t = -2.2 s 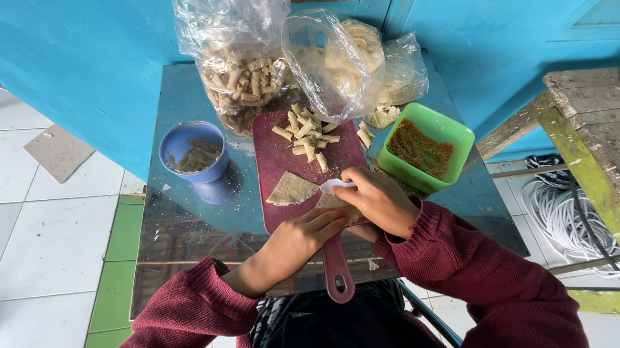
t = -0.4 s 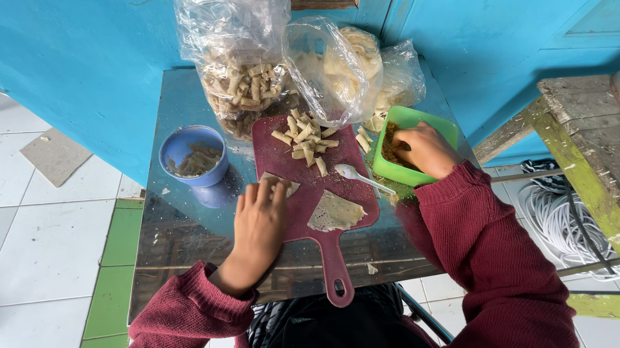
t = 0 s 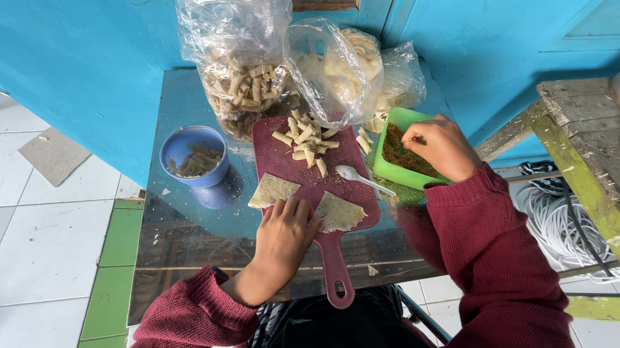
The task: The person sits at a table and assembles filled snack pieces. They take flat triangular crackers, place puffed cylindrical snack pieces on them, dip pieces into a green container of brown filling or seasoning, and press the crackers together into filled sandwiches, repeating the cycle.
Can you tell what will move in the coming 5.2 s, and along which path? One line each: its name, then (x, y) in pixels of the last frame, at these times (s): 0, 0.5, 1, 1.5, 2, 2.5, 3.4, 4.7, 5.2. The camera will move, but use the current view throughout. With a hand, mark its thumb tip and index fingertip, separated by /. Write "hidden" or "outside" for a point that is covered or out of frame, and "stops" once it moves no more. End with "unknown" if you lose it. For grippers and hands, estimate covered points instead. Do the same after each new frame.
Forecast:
triangular pastry wrapper: (338, 213) (333, 214) (325, 214) (325, 214) (325, 214) (329, 216) (329, 214) (327, 206) (327, 205)
left hand: (321, 221)/(306, 218) (316, 218)/(306, 208) (328, 229)/(311, 207) (326, 224)/(311, 206) (317, 221)/(311, 206) (320, 219)/(315, 206) (325, 227)/(330, 203) (328, 223)/(322, 214) (321, 219)/(322, 213)
right hand: (406, 144)/(407, 141) (343, 196)/(343, 194) (335, 221)/(328, 215) (334, 217)/(331, 213) (332, 221)/(330, 216) (336, 214)/(339, 208) (339, 212)/(340, 208) (340, 217)/(339, 211) (340, 237)/(334, 220)

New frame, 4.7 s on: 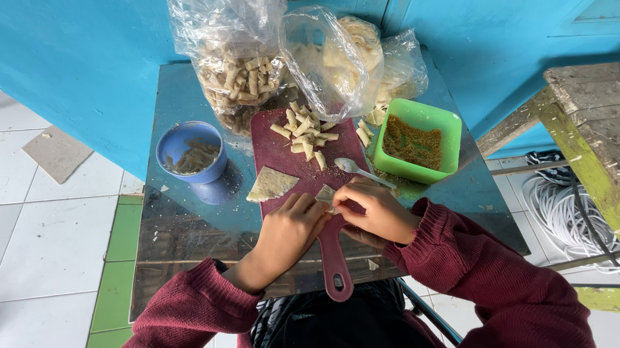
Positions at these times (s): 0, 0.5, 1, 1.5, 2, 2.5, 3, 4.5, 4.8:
white plastic spoon: (359, 171) (359, 171) (359, 171) (359, 171) (359, 171) (359, 171) (359, 171) (326, 185) (337, 191)
triangular pastry wrapper: (327, 200) (328, 199) (327, 196) (327, 196) (326, 193) (324, 192) (319, 184) hidden hidden
triangular pastry wrapper: (270, 185) (270, 185) (270, 185) (270, 185) (270, 185) (270, 185) (284, 184) (321, 204) (321, 204)
left hand: (329, 217)/(322, 208) (322, 213)/(322, 207) (324, 215)/(321, 205) (323, 208)/(322, 201) (322, 207)/(319, 198) (309, 205)/(317, 187) (294, 196)/(280, 178) (321, 231)/(331, 213) (322, 230)/(332, 213)
right hand: (341, 211)/(340, 205) (341, 230)/(335, 214) (336, 216)/(336, 209) (340, 229)/(336, 206) (340, 221)/(332, 201) (342, 230)/(326, 191) (335, 195)/(323, 173) (359, 185)/(342, 179) (358, 208)/(332, 192)

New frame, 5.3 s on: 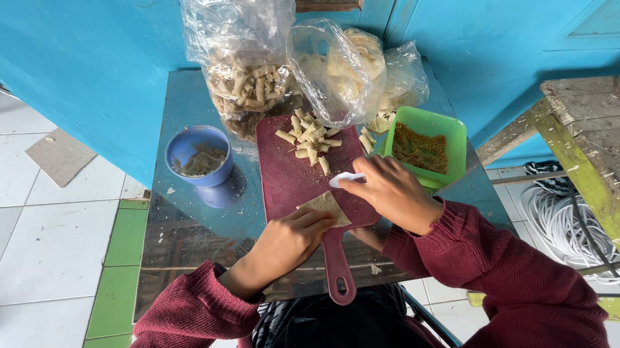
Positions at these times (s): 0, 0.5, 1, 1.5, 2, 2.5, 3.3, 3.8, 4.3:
left hand: (324, 235)/(333, 219) (323, 236)/(334, 219) (312, 212)/(302, 206) (306, 213)/(298, 202) (310, 210)/(304, 208) (314, 214)/(308, 209) (322, 214)/(307, 205) (320, 216)/(306, 204) (319, 211)/(319, 205)
right hand: (364, 191)/(344, 181) (365, 192)/(351, 174) (386, 155)/(388, 158) (404, 156)/(400, 145) (411, 143)/(412, 139) (343, 188)/(348, 187) (325, 212)/(321, 205) (325, 209)/(330, 204) (343, 206)/(348, 200)

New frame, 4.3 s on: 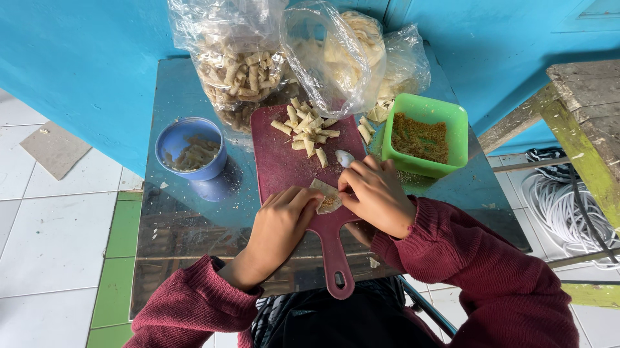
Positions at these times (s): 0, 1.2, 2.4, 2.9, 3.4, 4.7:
triangular pastry wrapper: (325, 197) (321, 192) (320, 189) (318, 186) (319, 186) (308, 167)
left hand: (318, 203)/(317, 196) (320, 207)/(314, 197) (315, 200)/(313, 193) (316, 201)/(313, 194) (315, 195)/(311, 190) (290, 189)/(292, 159)
right hand: (342, 197)/(347, 191) (332, 209)/(327, 200) (331, 209)/(327, 198) (330, 201)/(328, 194) (332, 202)/(327, 191) (316, 172)/(316, 163)

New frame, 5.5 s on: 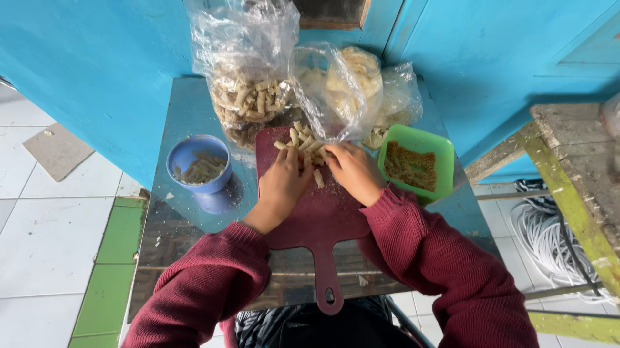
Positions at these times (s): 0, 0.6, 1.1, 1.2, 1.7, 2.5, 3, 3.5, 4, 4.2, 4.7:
clear plastic bag of wrappers: (336, 91) (336, 91) (367, 90) (368, 91) (370, 88) (364, 88) (360, 88) (364, 81) stops
left hand: (310, 164)/(298, 160) (310, 181)/(303, 170) (319, 188)/(316, 175) (320, 190)/(318, 177) (320, 186)/(317, 175) (315, 190)/(312, 176) (310, 196)/(309, 182) (315, 191)/(312, 179) (317, 187)/(313, 174) (316, 182)/(304, 160) (312, 178)/(307, 151)
right hand: (328, 159)/(327, 146) (359, 176)/(345, 161) (341, 73)/(336, 73) (336, 70)/(333, 79) (344, 74)/(341, 58) (347, 71)/(348, 51) (341, 70)/(343, 50) (335, 79)/(337, 56) (337, 73)/(338, 51) stops

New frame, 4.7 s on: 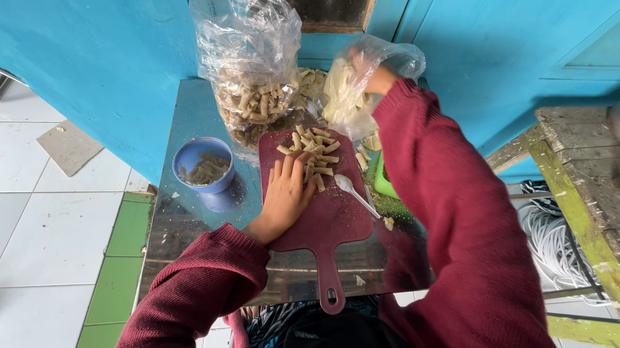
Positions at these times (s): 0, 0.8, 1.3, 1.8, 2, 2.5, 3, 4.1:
clear plastic bag of wrappers: (366, 85) (365, 66) (364, 61) (376, 64) stops
stack of pastry wrappers: hidden (377, 16) (406, 7) (327, 111) (287, 164) (293, 195) stops
pile of rolled snacks: (312, 152) (309, 139) (306, 130) (310, 134) (310, 131) (310, 131) (309, 137) (301, 132)
left hand: (314, 179)/(309, 152) (322, 168)/(327, 153) (334, 146)/(332, 133) (310, 130)/(321, 129) (270, 138)/(311, 150) (297, 190)/(285, 168) (302, 164)/(281, 126) (307, 153)/(291, 118)
right hand: (342, 74)/(342, 53) (379, 9)/outside outside unknown

